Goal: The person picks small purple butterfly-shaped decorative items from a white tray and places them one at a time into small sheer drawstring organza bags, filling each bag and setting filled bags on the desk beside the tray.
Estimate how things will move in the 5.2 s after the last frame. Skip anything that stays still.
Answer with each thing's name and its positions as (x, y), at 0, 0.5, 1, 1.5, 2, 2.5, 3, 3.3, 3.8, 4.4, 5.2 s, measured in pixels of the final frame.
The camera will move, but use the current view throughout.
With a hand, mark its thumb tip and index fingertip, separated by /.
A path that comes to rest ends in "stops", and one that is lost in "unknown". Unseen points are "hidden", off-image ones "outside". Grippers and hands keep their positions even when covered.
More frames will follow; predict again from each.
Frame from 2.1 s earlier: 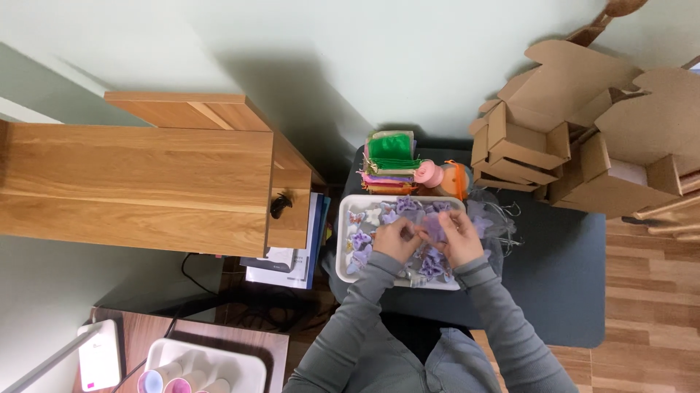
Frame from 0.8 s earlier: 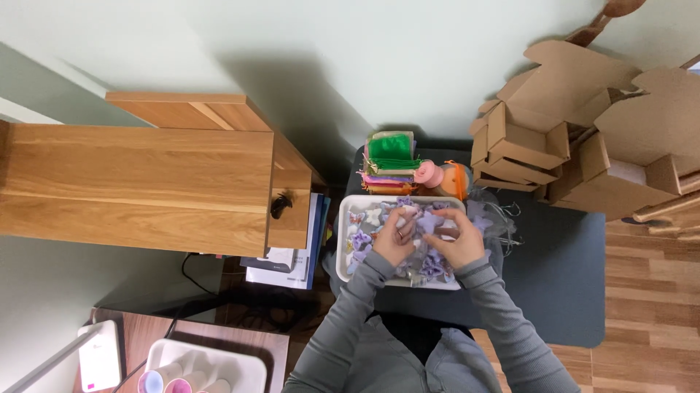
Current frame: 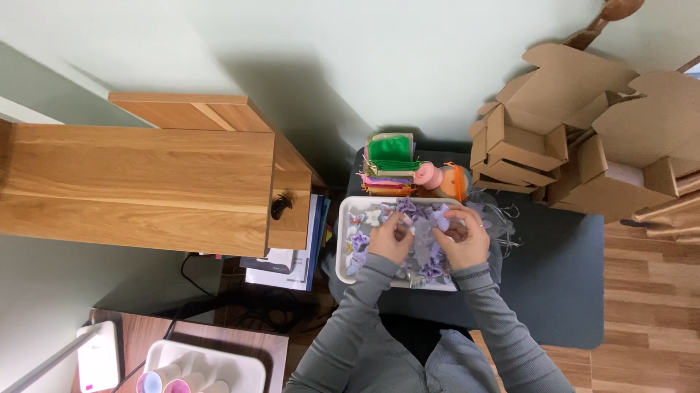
purple butterfly ornament: (440, 219) (433, 230) (429, 236) hidden hidden hidden (433, 228) (426, 242) (418, 238) (410, 239) (425, 234)
left hand: (410, 233)/(406, 223) (415, 232)/(410, 231) (412, 231)/(411, 226) (411, 228)/(410, 223) (411, 227)/(411, 221) (413, 223)/(413, 218) (433, 247)/(434, 219) (424, 232)/(423, 218) (399, 204)/(410, 208) (392, 202)/(403, 210) (406, 201)/(412, 205)
right hand: (435, 231)/(446, 216) (431, 246)/(435, 215) (432, 255)/(424, 237) (429, 250)/(430, 233) (430, 246)/(426, 239) (432, 230)/(440, 206) (448, 220)/(451, 198) (450, 213)/(452, 203) (446, 213)/(442, 210) (453, 209)/(441, 212) (434, 243)/(438, 222)

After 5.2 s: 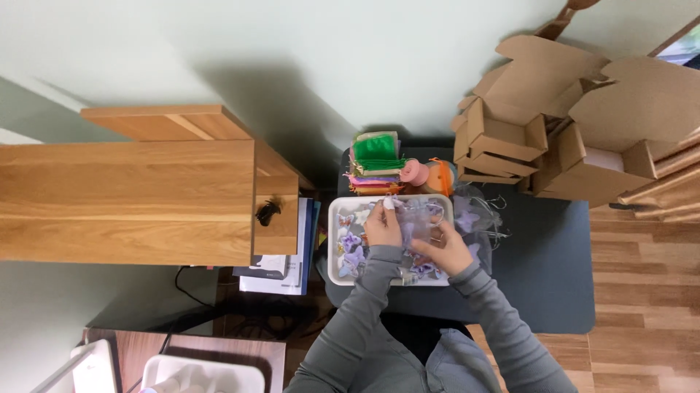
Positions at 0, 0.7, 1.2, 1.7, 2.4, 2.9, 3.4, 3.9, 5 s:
sheer gray organza bag: (417, 229) (473, 249) (468, 240) stops
purple butterfly ornament: (410, 233) (469, 252) (463, 249) stops
green organza bag: (375, 152) (375, 152) (375, 152) (375, 152) (371, 150) (370, 147) (389, 187) (388, 211) (382, 221)
left hand: (389, 202)/(396, 204) (432, 226)/(430, 216) (393, 215)/(390, 203) (360, 181)/(349, 159) (359, 176)/(359, 166) (355, 169)/(353, 161) (391, 201)/(370, 185) (375, 224)/(364, 203) (389, 238)/(369, 203)
right hand: (418, 241)/(422, 220) (475, 214)/(477, 215) (469, 202)/(482, 189) (380, 172)/(377, 162) (369, 163)/(369, 162) (381, 140)/(383, 139) (396, 201)/(394, 187) (405, 214)/(403, 202) (394, 218)/(396, 209)

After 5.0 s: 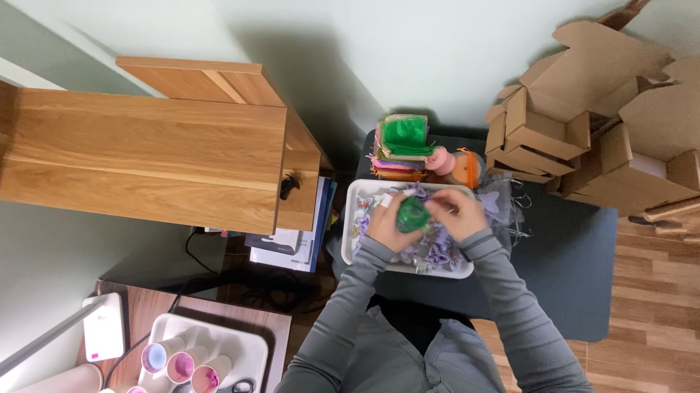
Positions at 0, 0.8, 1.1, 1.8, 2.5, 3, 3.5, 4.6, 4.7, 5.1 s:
green organza bag: (411, 214) (409, 215) (410, 214) (415, 216) (419, 231) (430, 216) (437, 199) (446, 194) (441, 199) (434, 210)
purple butterfly ornament: hidden (441, 226) (435, 199) hidden hidden hidden (435, 204) (439, 201) (436, 208) (427, 224)
left hand: (421, 232)/(404, 193) (415, 231)/(394, 190) (417, 229)/(397, 191) (422, 228)/(404, 190) (426, 226)/(409, 193) (432, 236)/(428, 213) (431, 221)/(416, 199) (435, 229)/(411, 188) (419, 210)/(413, 191) (429, 215)/(418, 202)
right hand: (427, 212)/(430, 203) (433, 241)/(439, 222) (441, 204)/(445, 188) (418, 213)/(427, 209) (429, 212)/(428, 207) (438, 207)/(439, 198) (438, 211)/(435, 204) (440, 208)/(447, 181) (438, 213)/(446, 181) (447, 205)/(442, 199)

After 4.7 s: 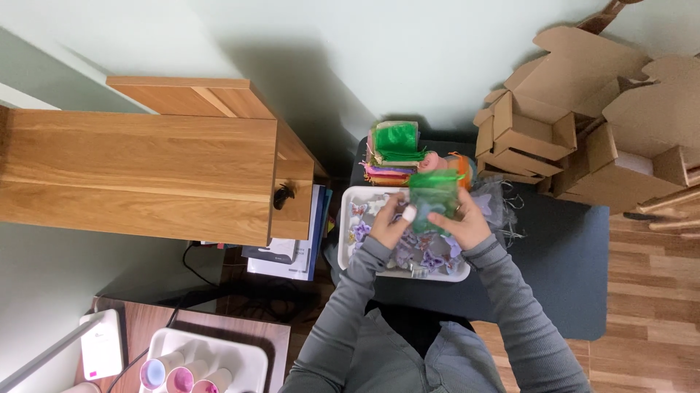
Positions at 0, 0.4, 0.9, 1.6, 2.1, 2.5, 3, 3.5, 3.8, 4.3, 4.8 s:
green organza bag: (434, 201) (428, 212) (426, 219) (419, 220) (433, 219) (492, 204) (516, 203) (509, 203) (498, 198) (497, 197) (504, 201)
purple butterfly ornament: (430, 211) (422, 226) (415, 234) (413, 231) (425, 227) (484, 206) (506, 203) (499, 199) (490, 199) (492, 197) (497, 200)
gray organza bag with butterfly: (486, 204) (486, 204) (486, 204) (486, 204) (486, 204) (490, 202) (495, 199) (500, 214) (495, 241) stops
left hand: (413, 213)/(406, 195) (423, 218)/(411, 205) (397, 194)/(403, 201) (369, 193)/(377, 196) (387, 186)/(393, 188) (475, 209)/(471, 196) (492, 216)/(495, 189) (499, 236)/(496, 214) (487, 254)/(488, 236) (467, 225)/(463, 216) (399, 188)/(392, 171)
right hand: (432, 216)/(438, 183) (441, 207)/(436, 202) (457, 198)/(443, 203) (472, 193)/(445, 196) (445, 226)/(447, 206) (504, 206)/(511, 201) (522, 207)/(533, 204) (517, 201)/(523, 200) (510, 201)/(515, 198) (507, 201)/(516, 191) (427, 193)/(426, 180)

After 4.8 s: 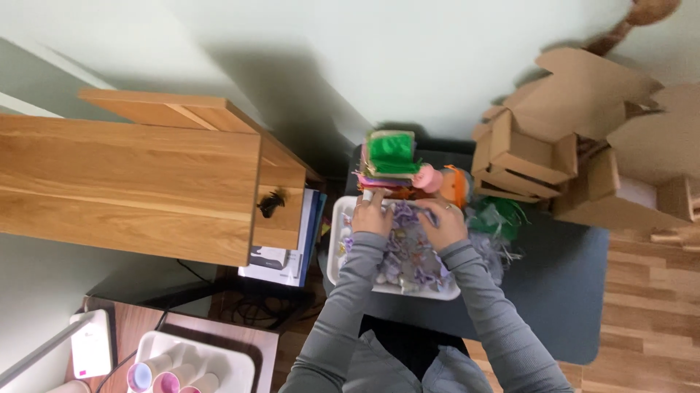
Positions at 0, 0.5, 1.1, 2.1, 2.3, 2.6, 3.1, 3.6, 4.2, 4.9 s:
green organza bag: (390, 152) (390, 152) (390, 157) (425, 175) (429, 197) (425, 228) (431, 234) (422, 236) (426, 242) (409, 247)
bunch of green organza bags: hidden hidden hidden (389, 151) (399, 153) (407, 160) stops
left hand: (391, 208)/(384, 190) (384, 186)/(367, 156) (381, 183)/(368, 157) (390, 186)/(378, 162) (392, 193)/(384, 170) (418, 214)/(406, 205) (429, 256)/(420, 228) (405, 243)/(400, 236) (417, 291)/(417, 222) (416, 264)/(401, 220)
right hand: (418, 215)/(417, 202) (387, 171)/(389, 160) (394, 169)/(401, 167) (439, 173)/(439, 169) (434, 202)/(436, 192) (426, 221)/(430, 214) (426, 243)/(424, 240) (434, 243)/(436, 232) (426, 247)/(422, 237) (451, 257)/(454, 245)

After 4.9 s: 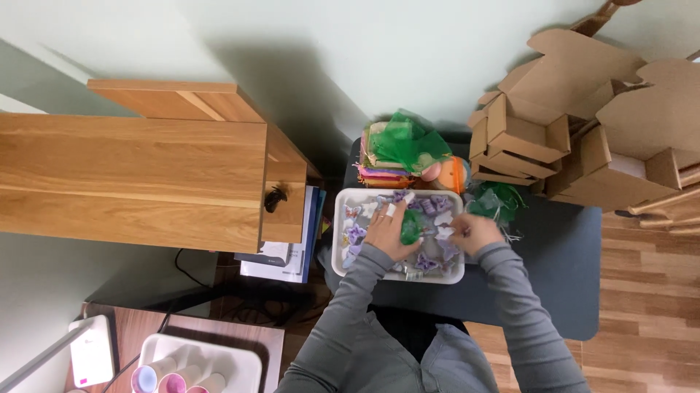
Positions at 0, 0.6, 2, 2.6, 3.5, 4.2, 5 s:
left hand: (417, 242)/(401, 199) (419, 240)/(403, 196) (412, 226)/(387, 185) (408, 216)/(402, 200) (391, 195)/(392, 203) (379, 190)/(385, 199) (385, 195)/(387, 194)
right hand: (451, 235)/(453, 223) (438, 248)/(450, 227) (406, 217)/(408, 214) (427, 206)/(425, 203) (452, 195)/(434, 199) (453, 203)/(430, 209) (449, 204)/(431, 207)

